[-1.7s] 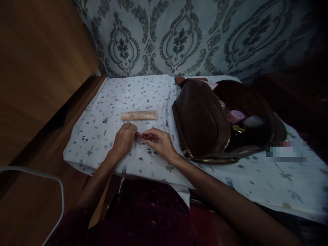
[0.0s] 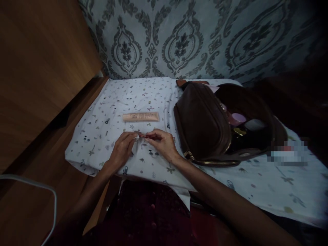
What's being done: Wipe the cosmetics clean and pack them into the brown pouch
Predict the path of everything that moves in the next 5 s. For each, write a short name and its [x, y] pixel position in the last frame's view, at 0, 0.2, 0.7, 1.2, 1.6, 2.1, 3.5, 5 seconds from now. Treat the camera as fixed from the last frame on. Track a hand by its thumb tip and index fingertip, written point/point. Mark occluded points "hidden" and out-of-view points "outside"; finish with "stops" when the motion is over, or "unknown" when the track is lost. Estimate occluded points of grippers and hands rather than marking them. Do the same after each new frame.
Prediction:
small red lip gloss tube: [147, 136] [145, 137] [146, 140] [145, 139] [147, 139] [144, 139] [145, 136] [157, 149]
white wipe: [136, 139] [134, 138] [140, 139] [134, 138] [144, 143] [132, 139] [127, 138] [148, 150]
left hand: [135, 139]/[140, 136] [133, 136]/[137, 134] [139, 138]/[144, 136] [133, 136]/[137, 136] [140, 143]/[147, 141] [130, 138]/[135, 138] [128, 130]/[130, 131] [146, 145]/[151, 137]
right hand: [144, 139]/[146, 137] [145, 140]/[143, 137] [146, 142]/[144, 140] [144, 143]/[144, 134] [148, 143]/[143, 130] [145, 143]/[143, 141] [144, 140]/[147, 137] [156, 134]/[148, 144]

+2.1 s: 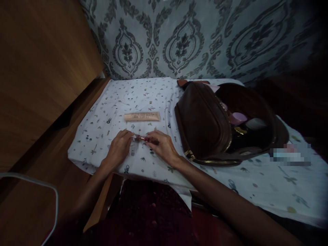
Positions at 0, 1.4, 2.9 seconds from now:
small red lip gloss tube: [145, 139] [146, 135] [158, 148]
white wipe: [133, 138] [128, 138] [149, 148]
left hand: [132, 137]/[137, 137] [129, 130]/[132, 130] [148, 144]/[152, 136]
right hand: [146, 143]/[144, 140] [145, 139]/[148, 136] [156, 133]/[149, 143]

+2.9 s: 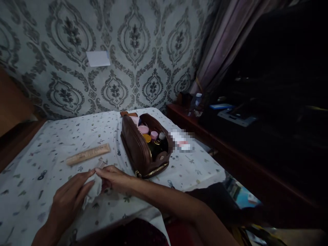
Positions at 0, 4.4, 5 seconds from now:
white wipe: [94, 188] hidden [86, 165]
right hand: [97, 168]/[95, 181] [144, 117]/[143, 116] [99, 155]/[103, 156]

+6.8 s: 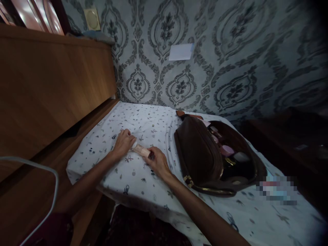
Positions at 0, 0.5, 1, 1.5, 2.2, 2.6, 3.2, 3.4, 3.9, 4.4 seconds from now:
white wipe: [134, 146] [129, 145] [145, 151] [123, 143] [147, 152] [127, 143] [143, 147] [149, 149] [117, 140] [142, 148]
left hand: [135, 138]/[134, 141] [130, 140]/[129, 141] [140, 152]/[147, 148] [120, 140]/[127, 137] [142, 153]/[151, 149] [125, 140]/[131, 137] [137, 147]/[145, 142] [143, 150]/[150, 145] [117, 141]/[123, 134] [136, 151]/[145, 144]
right hand: [145, 157]/[146, 153] [146, 157]/[146, 152] [147, 157]/[146, 149] [146, 157]/[146, 150] [146, 155]/[149, 153] [145, 156]/[147, 153] [148, 152]/[150, 147] [146, 154]/[149, 151] stops

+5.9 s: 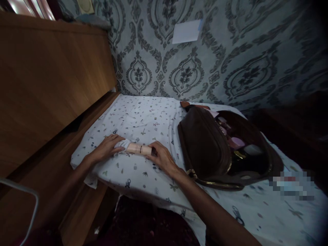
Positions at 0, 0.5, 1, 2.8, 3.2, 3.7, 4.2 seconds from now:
beige cosmetic squeeze tube: [136, 148] [138, 147] [133, 146] [151, 127] [151, 128] [163, 139] [159, 137]
white wipe: [124, 145] [123, 143] [151, 148] [150, 144] [145, 142] [145, 145] [137, 142]
left hand: [124, 147]/[126, 141] [124, 144]/[121, 142] [151, 156]/[149, 148] [153, 133]/[151, 140] [154, 134]/[155, 137] [150, 139]/[149, 140] [142, 138]/[140, 133]
right hand: [147, 156]/[147, 150] [148, 154]/[148, 148] [152, 154]/[150, 136] [152, 145]/[154, 142] [148, 146]/[149, 152] [155, 140]/[152, 142] [160, 136]/[159, 137]

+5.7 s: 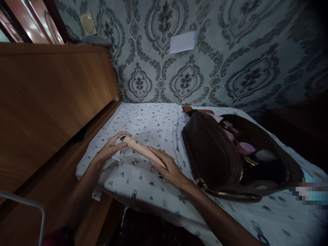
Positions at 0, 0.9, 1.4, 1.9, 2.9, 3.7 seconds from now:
white wipe: [120, 145] [124, 151] [124, 150] [121, 149] stops
left hand: [128, 143]/[130, 136] [129, 138]/[129, 146] [125, 133]/[127, 147] [122, 134]/[128, 136] [126, 143]/[127, 141] [128, 149]/[130, 136]

